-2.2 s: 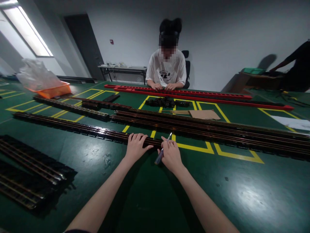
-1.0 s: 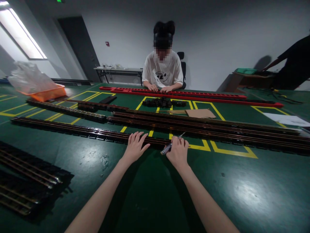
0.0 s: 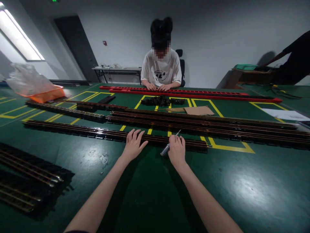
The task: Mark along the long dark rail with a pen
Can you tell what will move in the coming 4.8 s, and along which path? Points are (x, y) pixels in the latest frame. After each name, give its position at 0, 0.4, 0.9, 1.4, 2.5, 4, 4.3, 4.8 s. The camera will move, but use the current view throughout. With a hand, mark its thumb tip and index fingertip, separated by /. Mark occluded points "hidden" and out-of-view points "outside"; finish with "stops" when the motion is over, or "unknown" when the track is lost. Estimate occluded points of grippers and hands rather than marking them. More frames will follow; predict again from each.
long dark rail with copper strips: (115, 135) (120, 136) (130, 137) (144, 140) (150, 140) (166, 142) (178, 143) (180, 144)

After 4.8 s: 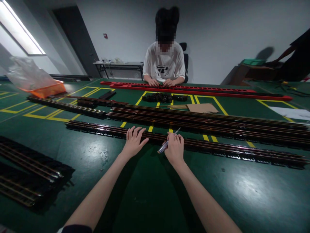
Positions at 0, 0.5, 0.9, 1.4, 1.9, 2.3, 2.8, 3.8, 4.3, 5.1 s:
long dark rail with copper strips: (181, 142) (188, 144) (193, 144) (195, 145) (200, 146) (200, 146) (203, 146) (207, 147) stops
right hand: (168, 142)/(166, 138) (164, 141)/(166, 138) (170, 143)/(167, 138) (163, 141)/(166, 136) (170, 143)/(167, 139) (163, 140)/(167, 137) (167, 142)/(163, 136) (169, 142)/(164, 140) (165, 143)/(165, 139) (162, 140)/(164, 137)

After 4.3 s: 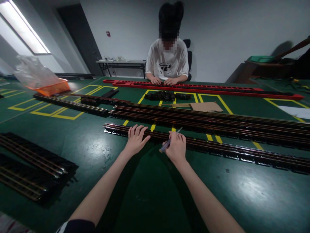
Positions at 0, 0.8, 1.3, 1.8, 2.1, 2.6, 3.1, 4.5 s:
long dark rail with copper strips: (211, 147) (212, 147) (216, 149) (215, 149) (212, 148) (212, 147) (209, 147) (194, 144)
left hand: (147, 136)/(147, 128) (147, 136)/(147, 128) (148, 135)/(146, 127) (148, 136)/(146, 128) (148, 136)/(147, 128) (148, 136)/(147, 129) (129, 127)/(129, 123) (131, 133)/(126, 124)
right hand: (167, 142)/(168, 138) (164, 139)/(167, 136) (171, 142)/(169, 138) (166, 139)/(167, 134) (171, 141)/(165, 136) (171, 143)/(167, 139) (172, 143)/(167, 139) (164, 138)/(163, 134)

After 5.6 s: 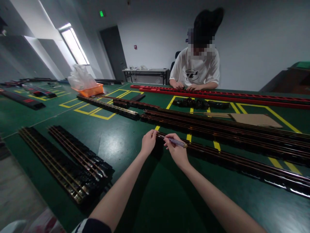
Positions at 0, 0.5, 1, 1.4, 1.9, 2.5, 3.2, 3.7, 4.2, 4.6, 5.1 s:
long dark rail with copper strips: (235, 162) (234, 162) (234, 162) (234, 163) (236, 163) (243, 166) (251, 167) (253, 168) (249, 167) stops
purple marker pen: (176, 142) (174, 142) (173, 143) (178, 142) (178, 141) (186, 144) (193, 145) (191, 147) (192, 147) (190, 147) (194, 146)
left hand: (155, 131)/(159, 133) (155, 131)/(159, 134) (155, 131)/(159, 134) (155, 131)/(159, 134) (153, 134)/(159, 132) (164, 140)/(163, 133) (163, 139)/(163, 134) (162, 139)/(163, 133) (161, 139)/(163, 133) (159, 138)/(165, 133) (158, 138)/(165, 133)
right hand: (165, 137)/(165, 139) (164, 139)/(163, 139) (163, 139)/(161, 138) (166, 137)/(164, 138) (167, 138)/(165, 137) (172, 139)/(170, 139) (180, 141)/(178, 141) (179, 142)/(176, 143) (179, 141)/(176, 142) (178, 142)/(176, 142) (180, 141)/(178, 142)

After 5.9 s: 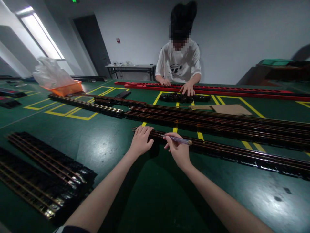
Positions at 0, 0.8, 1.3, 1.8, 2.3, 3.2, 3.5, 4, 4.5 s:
long dark rail with copper strips: (224, 151) (223, 151) (222, 150) (221, 150) (221, 150) (221, 150) (220, 150) (218, 150) (217, 149)
left hand: (150, 138)/(153, 129) (149, 134)/(153, 129) (148, 134)/(153, 129) (143, 134)/(151, 128) (150, 137)/(154, 129) (153, 135)/(154, 129) (151, 134)/(154, 129) (149, 134)/(154, 128) (146, 134)/(153, 128)

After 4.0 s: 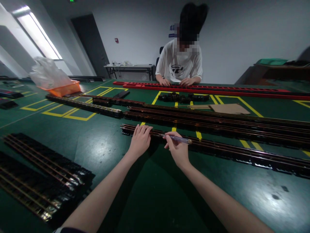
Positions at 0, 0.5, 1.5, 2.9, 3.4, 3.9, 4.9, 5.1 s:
purple marker pen: (179, 139) (179, 139) (185, 138) (188, 139) stops
left hand: (148, 134)/(153, 128) (145, 134)/(152, 128) (154, 137)/(152, 129) (156, 137)/(152, 130) (155, 136)/(152, 130) (154, 136)/(152, 128) (147, 135)/(154, 129) (146, 135)/(154, 129)
right hand: (165, 135)/(165, 136) (165, 135)/(165, 136) (172, 134)/(172, 136) (174, 135)/(172, 137) stops

